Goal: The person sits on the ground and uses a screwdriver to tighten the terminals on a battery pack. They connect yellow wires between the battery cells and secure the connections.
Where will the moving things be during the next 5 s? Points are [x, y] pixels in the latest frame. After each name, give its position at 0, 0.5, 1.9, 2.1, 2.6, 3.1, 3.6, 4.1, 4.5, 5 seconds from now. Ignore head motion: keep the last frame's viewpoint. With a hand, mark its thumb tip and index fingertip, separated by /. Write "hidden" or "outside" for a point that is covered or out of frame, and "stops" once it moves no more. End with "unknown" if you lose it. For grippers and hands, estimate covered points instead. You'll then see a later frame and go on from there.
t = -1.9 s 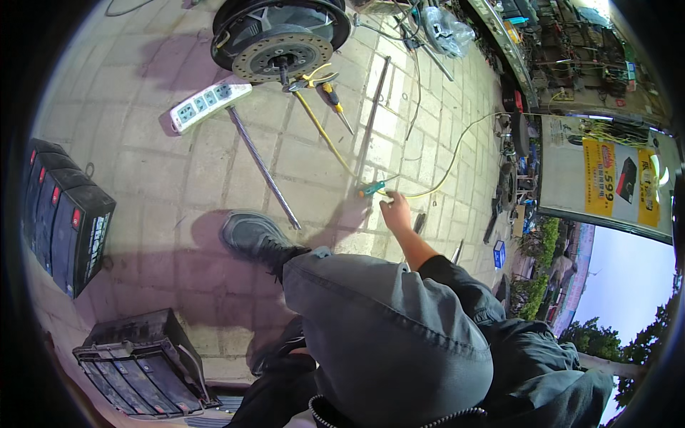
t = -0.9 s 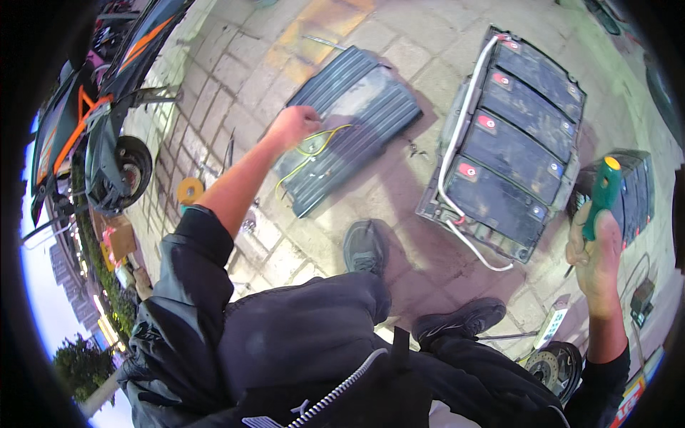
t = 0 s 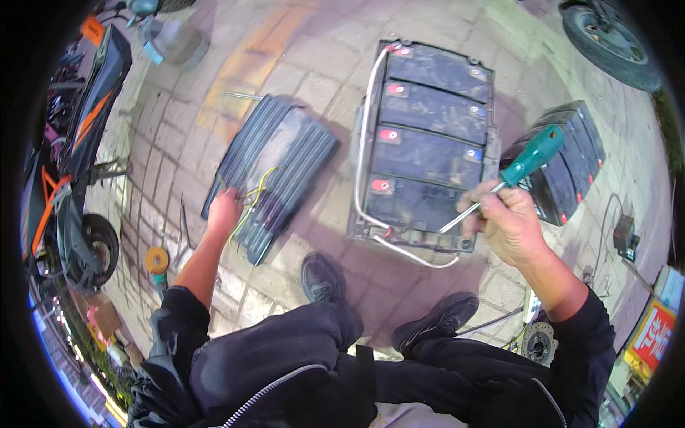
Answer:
green-handled screwdriver: [510, 178] [540, 133] [550, 115] [540, 101] [559, 101] [547, 90] [539, 90] [485, 28] [451, 24] [432, 13]
small terminal screw: hidden [394, 115] [378, 109] [387, 104] [437, 97] [428, 102] [425, 94] [413, 63] [408, 50] [407, 51]
left hand: [239, 202]/[236, 199] [380, 116]/[390, 115] [368, 104]/[374, 114] [378, 101]/[385, 110] [422, 91]/[440, 94] [414, 93]/[432, 102] [412, 84]/[431, 100] [391, 55]/[385, 54] [396, 58]/[400, 55] [398, 57]/[399, 55]
right hand: [485, 197]/[474, 197] [472, 129]/[478, 110] [535, 94]/[541, 98] [509, 96]/[510, 100] [517, 88]/[506, 81] [493, 89]/[492, 79] [453, 93]/[441, 87] [440, 47]/[443, 47] [417, 46]/[422, 46] [411, 44]/[416, 42]

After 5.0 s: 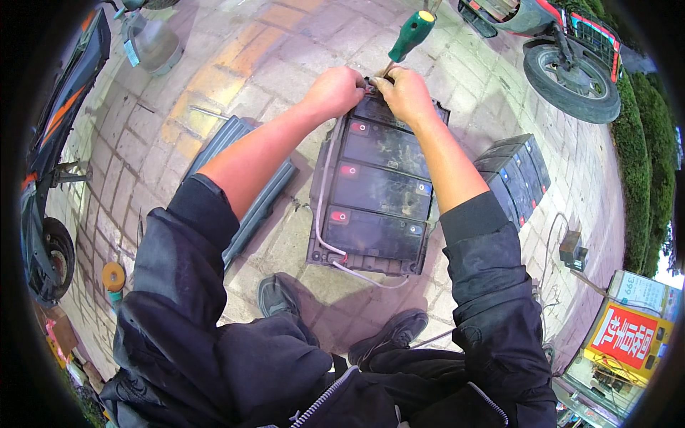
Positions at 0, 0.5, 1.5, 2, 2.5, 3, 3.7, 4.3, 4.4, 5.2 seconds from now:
left hand: [361, 93]/[362, 90] [375, 80]/[368, 64] [381, 72]/[379, 62] [367, 94]/[367, 87] [406, 66]/[399, 41] [340, 110]/[339, 99] [329, 183]/[343, 133] [317, 207]/[341, 136] [317, 207]/[342, 136] [391, 104]/[383, 69]

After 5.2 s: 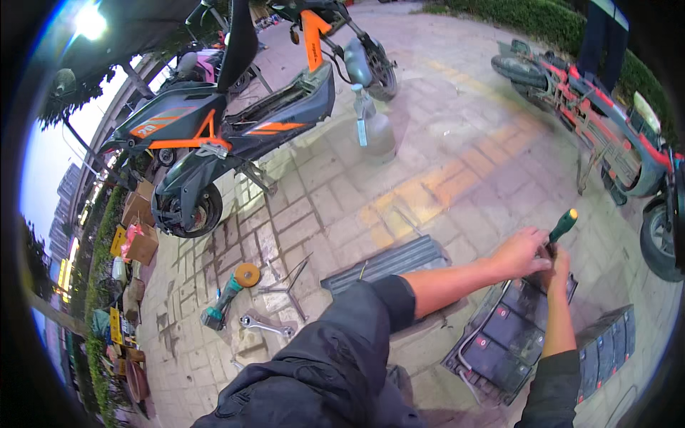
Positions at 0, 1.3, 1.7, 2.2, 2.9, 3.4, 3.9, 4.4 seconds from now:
green-handled screwdriver: [555, 234] [559, 235] [551, 235] [551, 228] [555, 256] [603, 285] [608, 291] [611, 305]
short yellow jumper wire: hidden hidden hidden hidden [375, 301] [375, 301] [375, 301] [393, 284]
left hand: [540, 268]/[542, 240] [578, 230]/[568, 231] [554, 244]/[547, 227] [462, 270]/[455, 269] [354, 305]/[354, 300] [351, 282]/[350, 278] [363, 281]/[359, 274] [393, 292]/[382, 284]
right hand: [539, 246]/[538, 243] [537, 258]/[538, 254] [537, 247]/[537, 247] [542, 237]/[544, 238] [550, 274]/[543, 278] [593, 302]/[587, 299] [597, 308]/[589, 305] [599, 321]/[594, 323]

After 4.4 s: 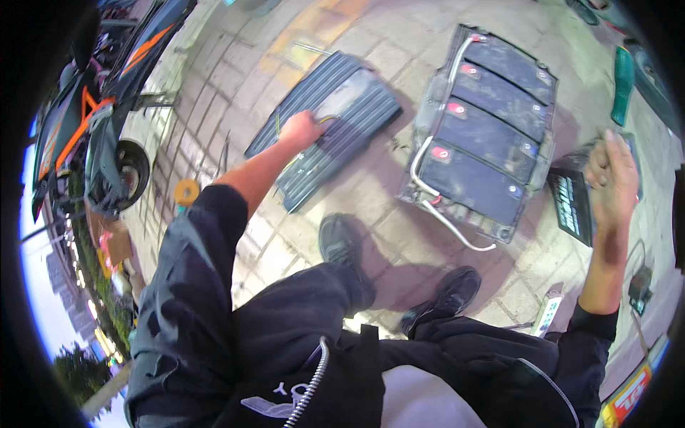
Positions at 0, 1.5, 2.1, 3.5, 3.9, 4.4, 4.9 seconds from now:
green-handled screwdriver: [619, 116] [646, 149] [650, 139] [583, 183] [574, 174] [582, 134] [576, 55]
short yellow jumper wire: [320, 122] [505, 93] [508, 96] [508, 96] [508, 96] [508, 96] [507, 83]
small terminal screw: hidden hidden hidden [460, 161] [463, 157] [492, 133] [536, 65]
left hand: [325, 131]/[310, 127] [511, 73]/[503, 67] [288, 132]/[289, 131] [452, 159]/[462, 159] [455, 153]/[463, 156] [485, 126]/[486, 125] [509, 97]/[496, 84]
right hand: [607, 134]/[600, 135] [632, 164]/[626, 173] [630, 151]/[615, 139] [521, 181]/[522, 161] [511, 177]/[506, 160] [523, 136]/[515, 129] [546, 63]/[547, 62]

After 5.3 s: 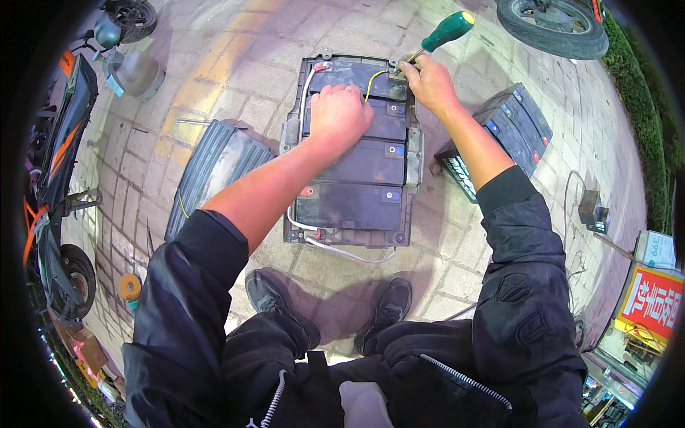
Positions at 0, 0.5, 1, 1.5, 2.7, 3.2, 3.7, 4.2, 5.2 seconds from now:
green-handled screwdriver: [430, 43] [430, 42] [418, 36] [419, 35] [435, 41] [430, 38] [411, 69] [405, 106] [390, 62]
short yellow jumper wire: [367, 96] [368, 98] [369, 97] [367, 98] [357, 111] stops
small terminal screw: hidden hidden hidden hidden hidden hidden [266, 151] [297, 133] [310, 101]
left hand: [365, 107]/[355, 104] [365, 108]/[356, 104] [365, 108]/[357, 105] [365, 107]/[356, 104] [209, 233]/[204, 227] [215, 243]/[216, 239] [256, 150]/[264, 152] [284, 133]/[296, 142] [295, 106]/[302, 118]
right hand: [403, 64]/[407, 63] [402, 66]/[402, 63] [398, 65]/[405, 62] [396, 62]/[401, 59] [407, 56]/[409, 54] [408, 57]/[411, 54] [355, 88]/[349, 81] [332, 128]/[327, 117] [327, 92]/[322, 88]

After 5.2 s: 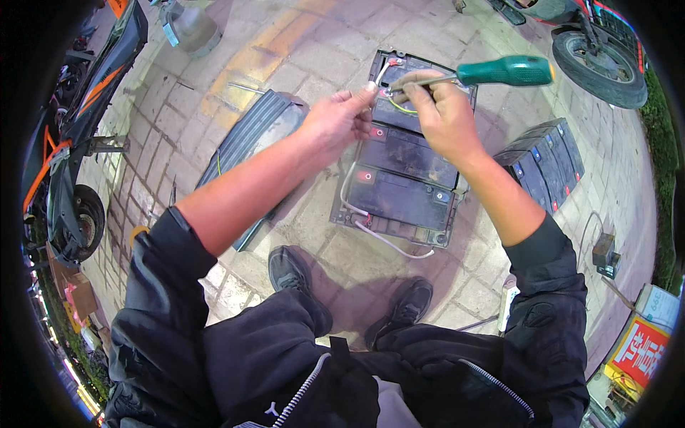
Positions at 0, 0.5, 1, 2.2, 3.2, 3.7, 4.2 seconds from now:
green-handled screwdriver: [468, 74] [431, 69] [424, 72] [410, 55] [407, 61] [408, 61] [405, 40]
left hand: [370, 92]/[373, 105] [373, 109]/[380, 92] [375, 114]/[385, 98] [375, 109]/[384, 96] [441, 35]/[427, 19] [439, 38]/[425, 19] [443, 21]/[433, 31]
right hand: [407, 86]/[401, 81] [399, 88]/[398, 86] [398, 92]/[396, 90] [390, 86]/[394, 84] [387, 81]/[393, 78] [388, 82]/[393, 76] [391, 100]/[401, 96]

